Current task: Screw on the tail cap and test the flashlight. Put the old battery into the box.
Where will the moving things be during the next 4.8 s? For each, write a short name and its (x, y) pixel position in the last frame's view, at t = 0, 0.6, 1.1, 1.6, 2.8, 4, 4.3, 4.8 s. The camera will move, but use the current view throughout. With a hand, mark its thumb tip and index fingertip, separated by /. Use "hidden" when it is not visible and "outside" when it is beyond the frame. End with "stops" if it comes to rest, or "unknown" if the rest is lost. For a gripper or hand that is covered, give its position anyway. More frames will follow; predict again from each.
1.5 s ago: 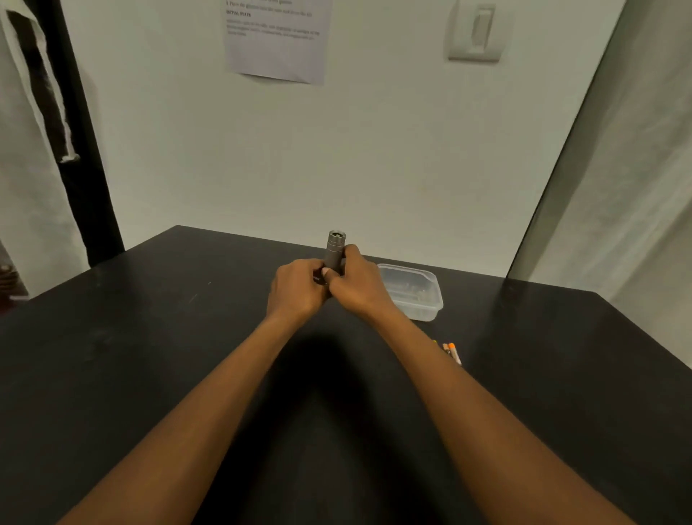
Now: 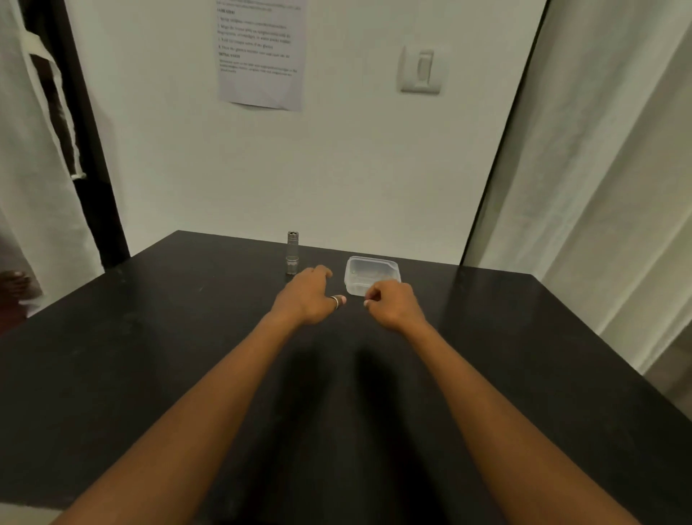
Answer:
yellow battery: hidden (394, 318) (392, 315) (390, 296) (373, 285) stops
black and copper battery: (401, 318) (401, 318) (401, 318) (401, 318) (405, 324) (369, 281) stops
left hand: (345, 298)/(328, 271) (357, 302)/(345, 273) (363, 298)/(352, 268) (358, 288)/(355, 275) stops
right hand: (369, 302)/(365, 306) (394, 326)/(383, 313) (388, 320)/(387, 300) (378, 300)/(382, 294) (402, 314)/(407, 311) (392, 269)/(385, 268) (405, 302)/(414, 303) (417, 313)/(416, 314)

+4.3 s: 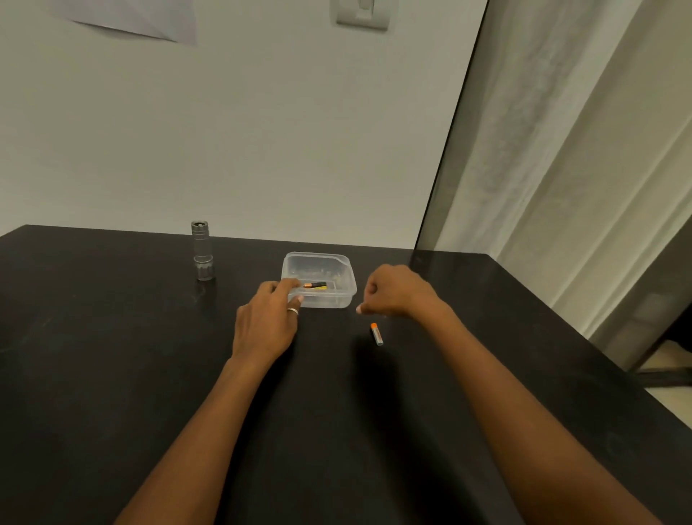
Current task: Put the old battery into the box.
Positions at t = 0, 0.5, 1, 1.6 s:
white battery with orange tip: (376, 333) (381, 338) (318, 278) (310, 281)
right hand: (360, 309)/(371, 309) (375, 321)/(374, 323) (324, 281)/(313, 279) (314, 286)/(308, 272)

